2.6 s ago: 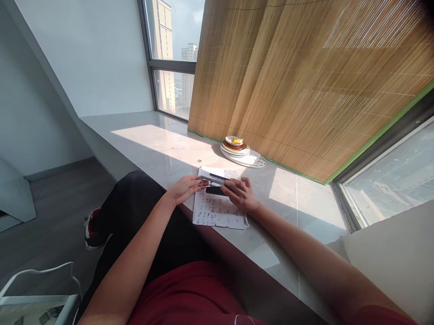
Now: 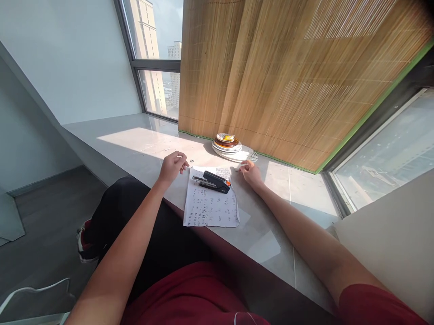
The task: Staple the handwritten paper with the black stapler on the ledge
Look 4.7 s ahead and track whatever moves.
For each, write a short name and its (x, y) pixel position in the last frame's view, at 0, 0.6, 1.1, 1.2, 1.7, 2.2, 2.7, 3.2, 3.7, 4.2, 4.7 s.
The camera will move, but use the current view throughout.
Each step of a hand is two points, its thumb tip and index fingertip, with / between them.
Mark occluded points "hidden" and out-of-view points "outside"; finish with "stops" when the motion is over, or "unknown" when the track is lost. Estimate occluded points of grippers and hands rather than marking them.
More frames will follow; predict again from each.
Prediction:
left hand: (186, 159)/(186, 161) (180, 166)/(187, 161) (184, 169)/(188, 170) (184, 170)/(188, 170) (189, 172)/(191, 170) (195, 184)/(196, 181) (195, 186)/(197, 180) (197, 187)/(199, 177) (195, 187)/(196, 179) (189, 186)/(190, 178) (190, 185)/(192, 179)
right hand: (242, 168)/(241, 166) (237, 172)/(232, 171) (228, 171)/(225, 173) (222, 171)/(221, 173) (212, 187)/(212, 181) stops

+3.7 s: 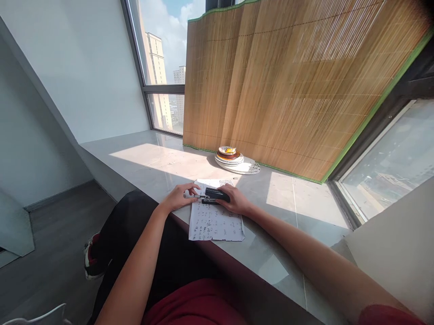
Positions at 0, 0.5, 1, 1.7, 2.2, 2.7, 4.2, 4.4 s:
black stapler: (215, 196) (217, 195) (216, 195) (217, 195) (217, 194) (217, 194) (237, 187) (235, 189)
left hand: (198, 199)/(200, 191) (193, 198)/(194, 190) (194, 197)/(196, 191) (196, 201)/(201, 191) (195, 202)/(203, 192) (196, 202)/(206, 191) (222, 207)/(227, 197) (221, 207)/(228, 197)
right hand: (217, 200)/(216, 194) (217, 199)/(217, 194) (217, 199)/(217, 193) (217, 199)/(217, 193) (217, 199)/(216, 192) (216, 199)/(215, 192) (235, 189)/(231, 182) (231, 191)/(226, 182)

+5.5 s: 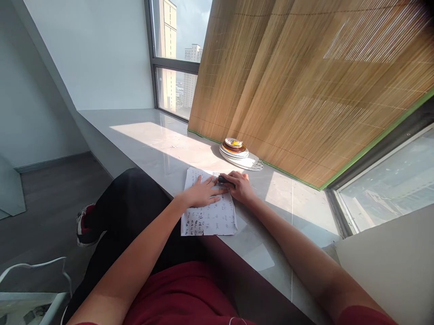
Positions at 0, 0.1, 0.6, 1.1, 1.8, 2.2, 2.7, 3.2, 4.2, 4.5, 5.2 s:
black stapler: (227, 181) (227, 180) (225, 182) (232, 179) (240, 176) (234, 172) (229, 184) (246, 185) (231, 185) (227, 185) (228, 186)
handwritten paper: (209, 203) (209, 203) (208, 203) (208, 204) (209, 204) (209, 203) (214, 199) (214, 199) (215, 202) (215, 203) (218, 204)
left hand: (220, 199)/(228, 192) (220, 199)/(228, 192) (220, 200)/(228, 192) (220, 199)/(228, 190) (218, 196)/(219, 186) (217, 192)/(218, 187) (185, 175)/(188, 177) (186, 176)/(188, 178) (165, 165)/(169, 168) (191, 175)/(196, 177) (203, 188)/(208, 184)
right hand: (226, 183)/(219, 175) (226, 182)/(219, 175) (227, 183)/(217, 176) (231, 180)/(224, 173) (240, 177)/(240, 170) (233, 173)/(234, 166) (228, 188)/(229, 184) (243, 170)/(245, 172) unknown

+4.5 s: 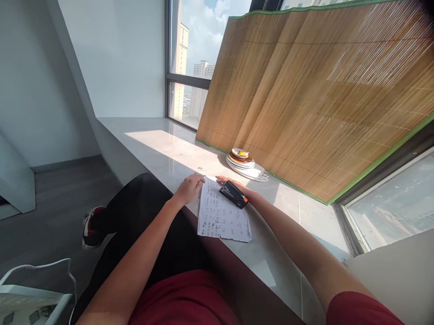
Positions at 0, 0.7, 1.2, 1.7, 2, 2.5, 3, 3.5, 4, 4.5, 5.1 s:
black stapler: (234, 194) (235, 195) (233, 188) (227, 194) (228, 193) (227, 193) (227, 193) (228, 193) (236, 184) (229, 188) (227, 189)
left hand: (200, 182)/(205, 184) (211, 196)/(216, 191) (206, 190)/(209, 186) (201, 187)/(207, 184) (201, 188)/(207, 184) (201, 188)/(206, 187) (200, 188)/(207, 187) (198, 189)/(207, 187) (205, 182)/(208, 181) (212, 181)/(214, 180) (210, 183)/(214, 184)
right hand: (218, 186)/(214, 182) (242, 190)/(239, 194) (234, 192)/(234, 189) (236, 189)/(233, 189) (245, 187)/(245, 200) (242, 188)/(247, 200) (241, 189)/(248, 199) (236, 188)/(236, 189) (234, 188)/(234, 183) (235, 194)/(227, 187) (232, 197)/(224, 193)

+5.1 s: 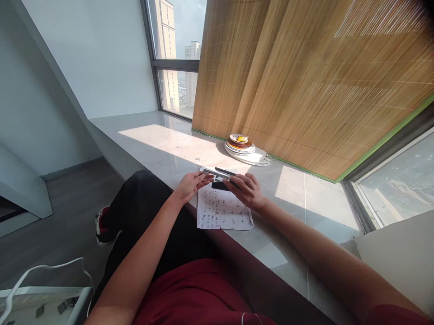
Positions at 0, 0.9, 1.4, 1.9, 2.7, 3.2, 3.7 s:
small strip of staples: hidden hidden (218, 183) (221, 180) (227, 175) (206, 211) (200, 218)
left hand: (207, 174)/(211, 175) (210, 178)/(210, 180) (221, 188)/(217, 187) (225, 190)/(218, 192) (221, 173)/(221, 182) (213, 171)/(211, 185) (214, 179)/(212, 193)
right hand: (231, 186)/(221, 182) (221, 187)/(222, 182) (219, 186)/(220, 171) (218, 191)/(216, 184) (226, 180)/(224, 173) (203, 216)/(201, 208) (199, 223)/(193, 215)

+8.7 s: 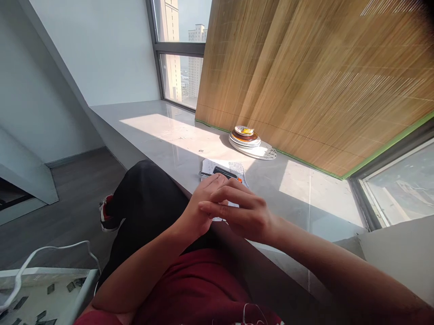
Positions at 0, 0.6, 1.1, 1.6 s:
right hand: (216, 212)/(199, 213) (215, 216)/(196, 210) (219, 208)/(196, 209) (225, 209)/(208, 207)

